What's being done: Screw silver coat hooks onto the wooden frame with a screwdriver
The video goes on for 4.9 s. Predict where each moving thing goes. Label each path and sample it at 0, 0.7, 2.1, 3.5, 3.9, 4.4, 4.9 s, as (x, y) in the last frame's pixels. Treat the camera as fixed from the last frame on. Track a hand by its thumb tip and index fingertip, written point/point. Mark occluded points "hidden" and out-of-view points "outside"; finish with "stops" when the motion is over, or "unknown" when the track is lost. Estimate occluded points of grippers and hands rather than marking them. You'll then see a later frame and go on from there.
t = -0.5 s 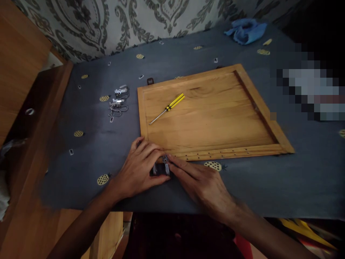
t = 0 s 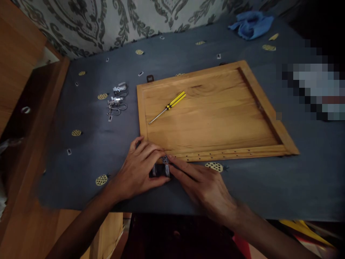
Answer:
left hand: (168, 175)/(167, 158) (168, 175)/(167, 159) (170, 189)/(166, 152) (172, 180)/(164, 158) (171, 176)/(165, 158) (169, 175)/(165, 159) (169, 174)/(165, 159)

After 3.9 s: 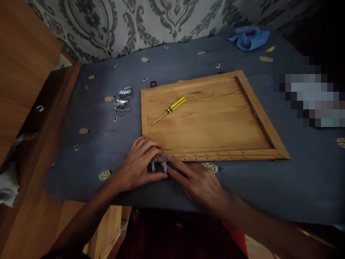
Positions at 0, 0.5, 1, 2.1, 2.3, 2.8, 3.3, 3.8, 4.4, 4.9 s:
left hand: (169, 174)/(164, 157) (167, 173)/(164, 157) (167, 172)/(164, 157) (167, 173)/(163, 157) (168, 173)/(162, 158) (170, 181)/(163, 156) (168, 173)/(162, 157) (169, 174)/(163, 157) (169, 174)/(164, 158) (167, 172)/(164, 159)

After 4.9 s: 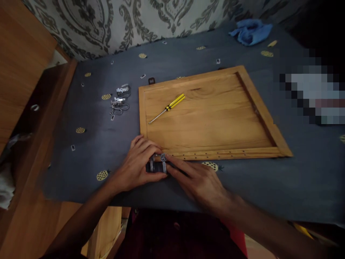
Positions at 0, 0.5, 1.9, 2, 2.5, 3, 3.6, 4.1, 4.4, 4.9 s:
left hand: (166, 172)/(162, 158) (167, 172)/(162, 157) (166, 172)/(163, 157) (166, 171)/(163, 157) (166, 171)/(163, 157) (174, 182)/(172, 154) (152, 168)/(149, 172) (163, 172)/(161, 142) stops

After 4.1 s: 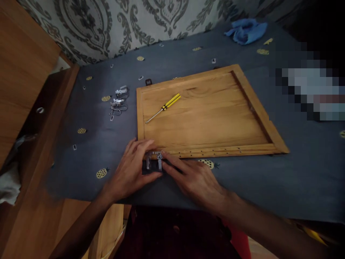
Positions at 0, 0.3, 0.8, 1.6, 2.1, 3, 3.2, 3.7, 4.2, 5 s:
left hand: (159, 170)/(157, 140) (160, 170)/(157, 143) (161, 170)/(156, 141) (160, 169)/(155, 144) (160, 170)/(156, 145) (160, 169)/(156, 149) (160, 169)/(156, 148) (139, 151)/(138, 143) (103, 117)/(105, 115) (108, 120)/(111, 118)
right hand: (176, 167)/(160, 163) (177, 167)/(161, 163) (178, 167)/(161, 163) (177, 168)/(160, 163) (176, 168)/(161, 163) (174, 167)/(161, 164) (175, 167)/(160, 163) (179, 166)/(160, 164) stops

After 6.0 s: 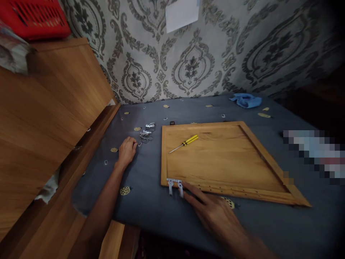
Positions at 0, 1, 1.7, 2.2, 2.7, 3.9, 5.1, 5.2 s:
left hand: (135, 143)/(137, 145) (180, 180)/(177, 183) (179, 180)/(177, 182) (182, 181)/(180, 173) (180, 199)/(181, 172) (179, 198)/(178, 170) (179, 198)/(179, 174) (180, 199)/(179, 173)
right hand: (201, 200)/(178, 192) (196, 198)/(180, 193) (196, 198)/(180, 192) (196, 199)/(180, 193) (192, 199)/(180, 193) (194, 199)/(180, 193) (203, 149)/(192, 137) (197, 145)/(188, 136)

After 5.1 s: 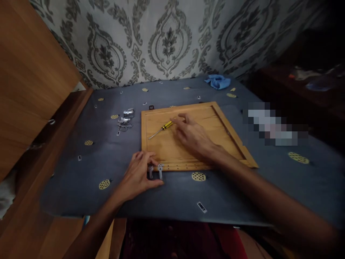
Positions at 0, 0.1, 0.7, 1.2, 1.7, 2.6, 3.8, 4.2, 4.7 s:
yellow and black screwdriver: (164, 127) (164, 127) (172, 122) (175, 144) (169, 152) (163, 156) (154, 157) (162, 155) (161, 153)
right hand: (180, 130)/(170, 119) (175, 127)/(167, 119) (177, 123)/(177, 118) (189, 123)/(192, 126) (178, 137)/(180, 137) (167, 144)/(173, 143) (150, 156)/(149, 150) (156, 144)/(171, 141) (152, 146)/(166, 142)

